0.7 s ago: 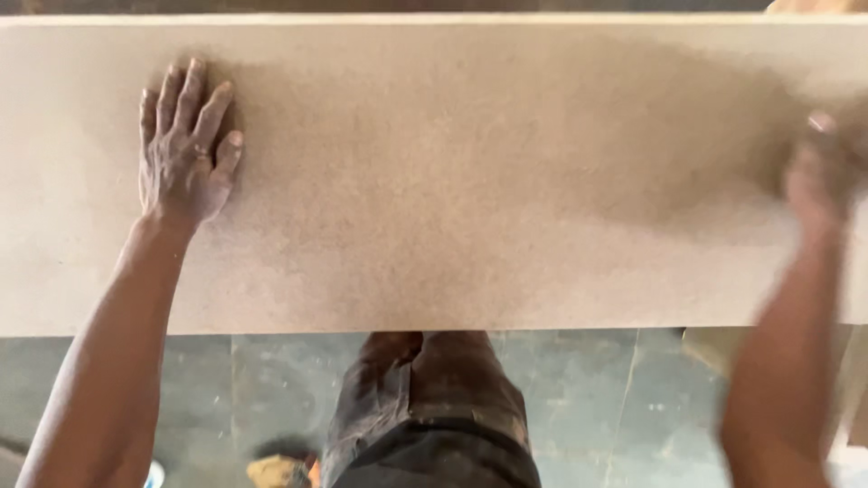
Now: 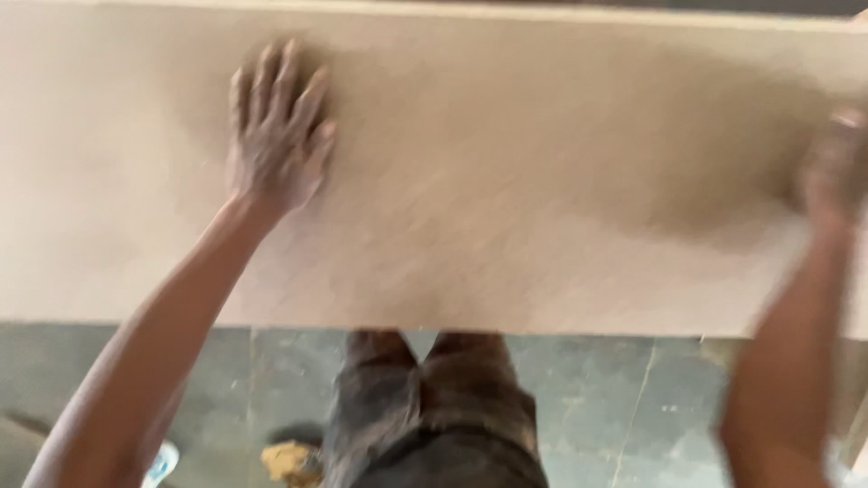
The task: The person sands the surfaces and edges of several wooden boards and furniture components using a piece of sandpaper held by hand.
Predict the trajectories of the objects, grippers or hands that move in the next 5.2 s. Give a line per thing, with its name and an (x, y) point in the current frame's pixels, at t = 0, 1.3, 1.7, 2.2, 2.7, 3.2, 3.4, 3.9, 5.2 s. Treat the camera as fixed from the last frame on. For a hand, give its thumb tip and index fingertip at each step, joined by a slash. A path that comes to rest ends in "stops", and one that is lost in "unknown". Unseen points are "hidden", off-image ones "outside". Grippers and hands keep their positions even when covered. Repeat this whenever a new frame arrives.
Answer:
small dark piece of sandpaper: hidden hidden hidden (163, 90) (344, 116) (785, 127) (534, 140) (568, 153) hidden
left hand: (332, 129)/(322, 78) (124, 147)/(113, 84) (104, 164)/(100, 102) (112, 166)/(100, 96) (198, 155)/(189, 99) (442, 208)/(448, 149) (436, 204)/(427, 141) (432, 203)/(423, 141) (458, 177)/(450, 109)
right hand: (765, 118)/(845, 78) (551, 144)/(596, 105) (348, 129)/(356, 76) (153, 137)/(140, 83) (318, 121)/(331, 63) (661, 101)/(713, 56) (504, 169)/(521, 113) (530, 193)/(550, 140) (692, 293)/(741, 265)

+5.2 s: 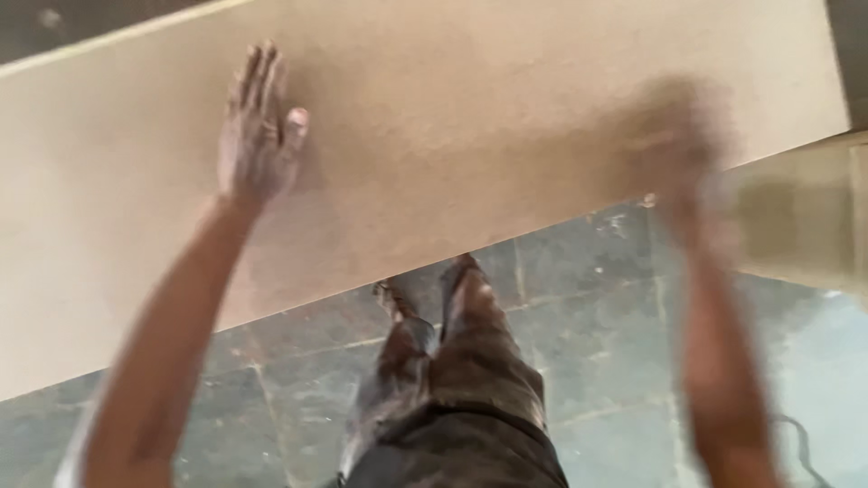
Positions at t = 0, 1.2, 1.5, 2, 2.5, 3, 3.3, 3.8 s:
small dark piece of sandpaper: hidden (299, 268) (128, 327) (390, 247) (807, 104) (718, 113) (487, 188) (91, 316)
left hand: (308, 108)/(281, 49) (55, 436)/outside (38, 400)/outside (160, 266)/(78, 241) (441, 237)/(414, 193) (397, 279)/(365, 246) (293, 320)/(244, 303) (62, 463)/outside
right hand: (613, 159)/(648, 112) (310, 309)/(247, 286) (139, 356)/(59, 349) (380, 259)/(341, 250) (770, 163)/(771, 117) (705, 145)/(698, 114) (488, 210)/(450, 199) (124, 335)/(33, 343)

